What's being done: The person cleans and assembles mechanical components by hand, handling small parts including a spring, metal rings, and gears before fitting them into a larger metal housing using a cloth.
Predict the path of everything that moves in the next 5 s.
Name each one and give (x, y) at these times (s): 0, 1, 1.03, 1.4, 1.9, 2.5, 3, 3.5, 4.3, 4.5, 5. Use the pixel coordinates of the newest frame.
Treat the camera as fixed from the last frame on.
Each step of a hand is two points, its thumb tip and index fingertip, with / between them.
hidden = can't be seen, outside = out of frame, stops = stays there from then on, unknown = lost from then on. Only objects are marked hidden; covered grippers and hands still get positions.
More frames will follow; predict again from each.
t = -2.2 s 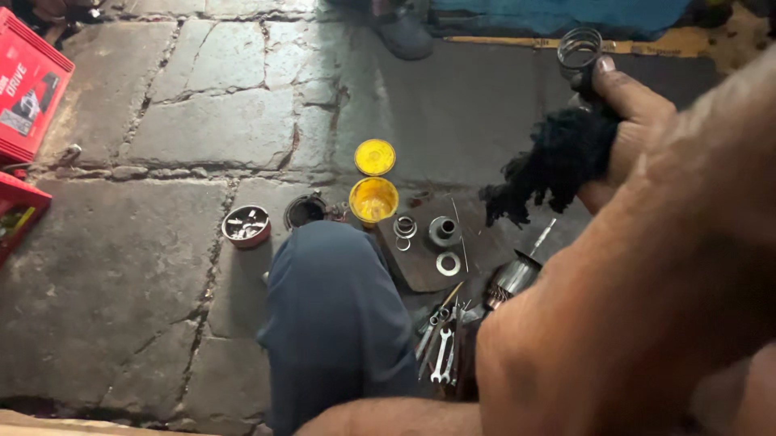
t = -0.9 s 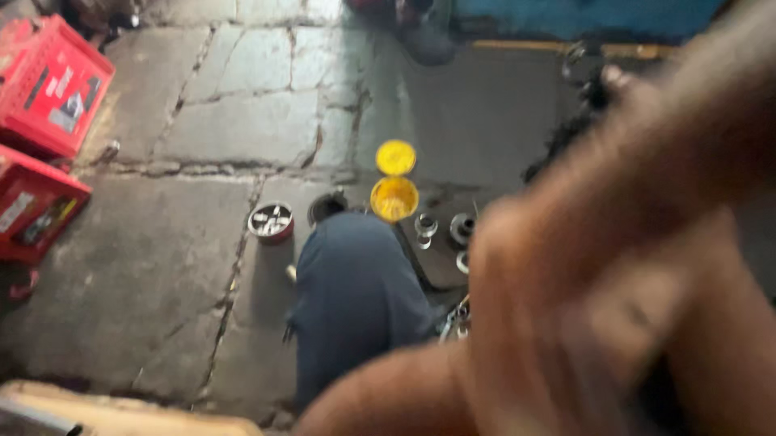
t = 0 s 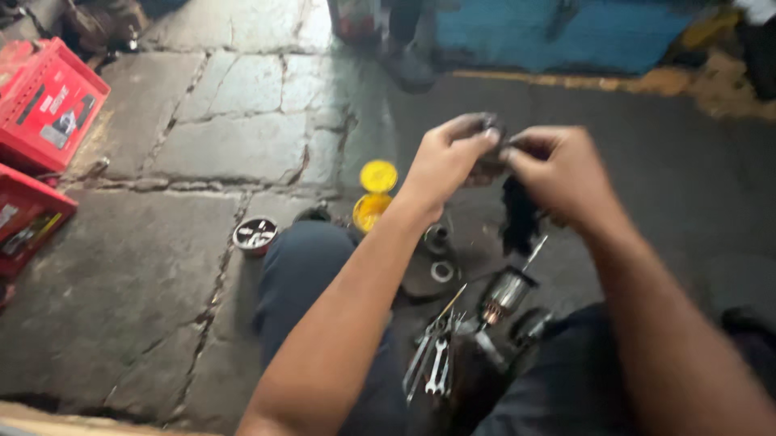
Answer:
black cleaning rag: (520, 212) (518, 191) (518, 191) (523, 189) (486, 200) (489, 203) (491, 196) (504, 209) (516, 190) (510, 186) (502, 193)
left hand: (492, 135)/(499, 123) (485, 138)/(489, 124) (487, 140)/(492, 127) (489, 145)/(496, 131) (477, 147)/(469, 169) (475, 141)/(467, 153) (463, 152)/(455, 153) (465, 145)/(456, 144) (483, 141)/(468, 158) (487, 146)/(474, 159) (481, 154)/(466, 169)
right hand: (508, 155)/(504, 151) (519, 160)/(518, 151) (519, 160)/(518, 151) (514, 157)/(513, 155) (493, 164)/(498, 156) (498, 155)/(502, 150) (489, 159)/(491, 159) (490, 169)/(485, 162) (514, 164)/(517, 150) (511, 162)/(514, 155) (501, 167)/(501, 152)

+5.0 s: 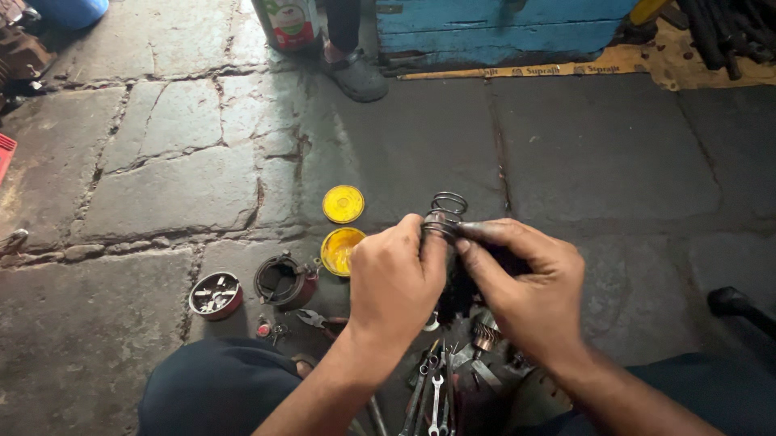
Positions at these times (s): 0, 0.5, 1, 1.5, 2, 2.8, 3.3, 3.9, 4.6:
metal coil spring: (444, 216) (452, 213) (446, 223) (451, 225) (448, 228) (444, 230) (449, 225) (455, 235) (446, 227)
black cleaning rag: (470, 276) (477, 274) (481, 282) (487, 275) (485, 282) (470, 294) (474, 296) (502, 304) (472, 299)
left hand: (438, 225)/(424, 243) (445, 230)/(436, 255) (441, 236)/(448, 190) (446, 240)/(453, 195) (449, 239)/(450, 209) (444, 239)/(450, 207) (450, 243)/(447, 199) (449, 253)/(453, 201) (444, 226)/(455, 253)
right hand: (465, 244)/(462, 225) (469, 242)/(465, 219) (464, 258)/(463, 229) (478, 239)/(484, 212) (479, 246)/(471, 226) (471, 232)/(465, 223) (471, 234)/(467, 226) (477, 253)/(482, 270) (467, 247)/(466, 263)

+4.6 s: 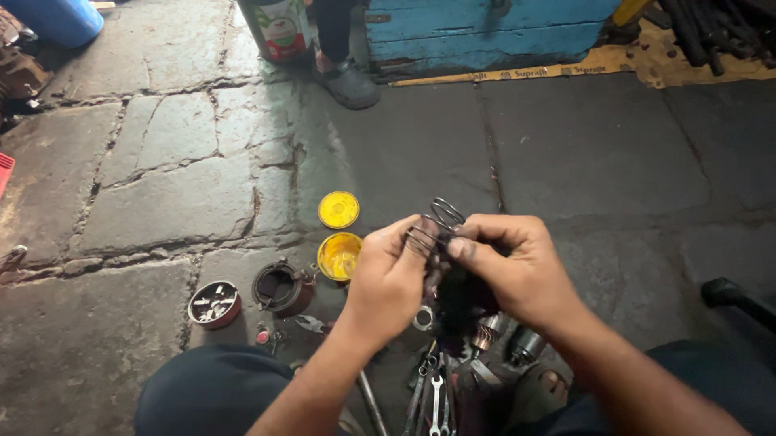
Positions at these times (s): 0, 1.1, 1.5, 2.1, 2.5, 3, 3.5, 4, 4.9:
metal coil spring: (434, 228) (428, 221) (440, 203) (430, 216) (435, 221) (452, 212) (443, 211) (443, 212) (435, 209)
black cleaning rag: (462, 297) (458, 278) (461, 274) (458, 279) (463, 279) (470, 274) (469, 275) (475, 277) (465, 279)
left hand: (432, 226)/(444, 252) (431, 220)/(432, 237) (430, 206)/(418, 213) (427, 210)/(419, 218) (430, 219)/(425, 229) (452, 207)/(459, 233) (439, 211)/(431, 227) (438, 208)/(428, 226) (435, 208)/(432, 234)
right hand: (456, 247)/(456, 262) (449, 236)/(447, 245) (462, 226)/(460, 232) (452, 235)/(453, 247) (455, 236)/(455, 245) (472, 235)/(468, 237) (463, 228)/(461, 237) stops

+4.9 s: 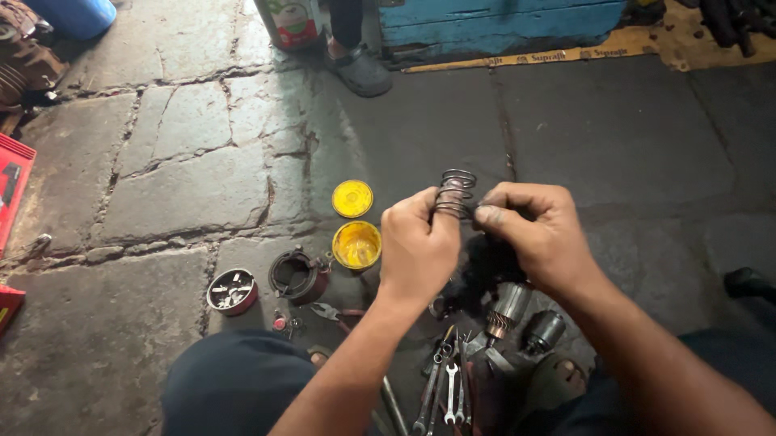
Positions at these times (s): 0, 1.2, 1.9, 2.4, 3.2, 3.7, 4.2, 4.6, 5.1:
metal coil spring: (455, 194) (465, 208) (475, 214) (480, 216) (471, 214) (454, 206) (445, 204) (462, 221) (473, 237)
black cleaning rag: (485, 264) (498, 269) (511, 276) (505, 286) (499, 281) (496, 276) (478, 280) (515, 279) (513, 297)
left hand: (455, 192)/(451, 219) (448, 219)/(439, 226) (470, 217)/(465, 243) (465, 229)/(456, 235) (466, 217)/(468, 229) (442, 212)/(430, 222) (454, 200)/(461, 218) (464, 219)/(443, 233) (463, 223)/(424, 243)
right hand: (481, 215)/(478, 224) (491, 236)/(496, 245) (498, 239)/(495, 245) (491, 245)/(495, 253) (501, 241)/(497, 244) (485, 241)/(488, 247) (477, 238)/(482, 250) (499, 260)/(505, 258) (492, 265)/(492, 254)

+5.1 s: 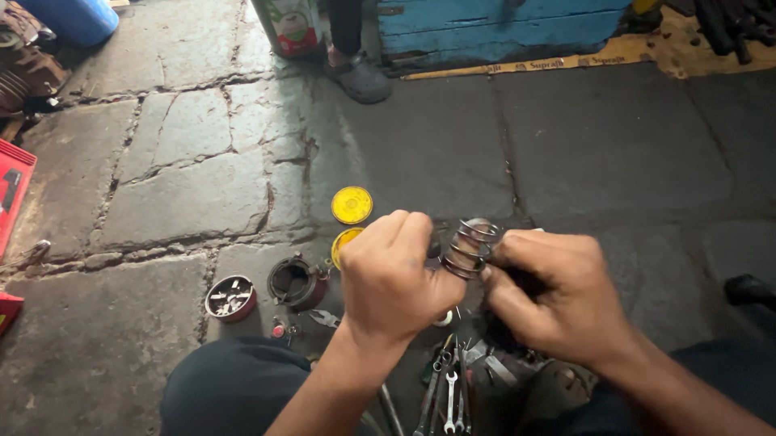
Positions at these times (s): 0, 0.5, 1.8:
metal coil spring: (469, 248) (417, 220) (400, 320)
black cleaning rag: (509, 309) (469, 310) (612, 261)
left hand: (459, 234)/(420, 254) (427, 214)/(433, 239) (398, 319)/(394, 312)
right hand: (488, 276)/(488, 265) (459, 278)/(454, 284) (619, 197)/(616, 209)

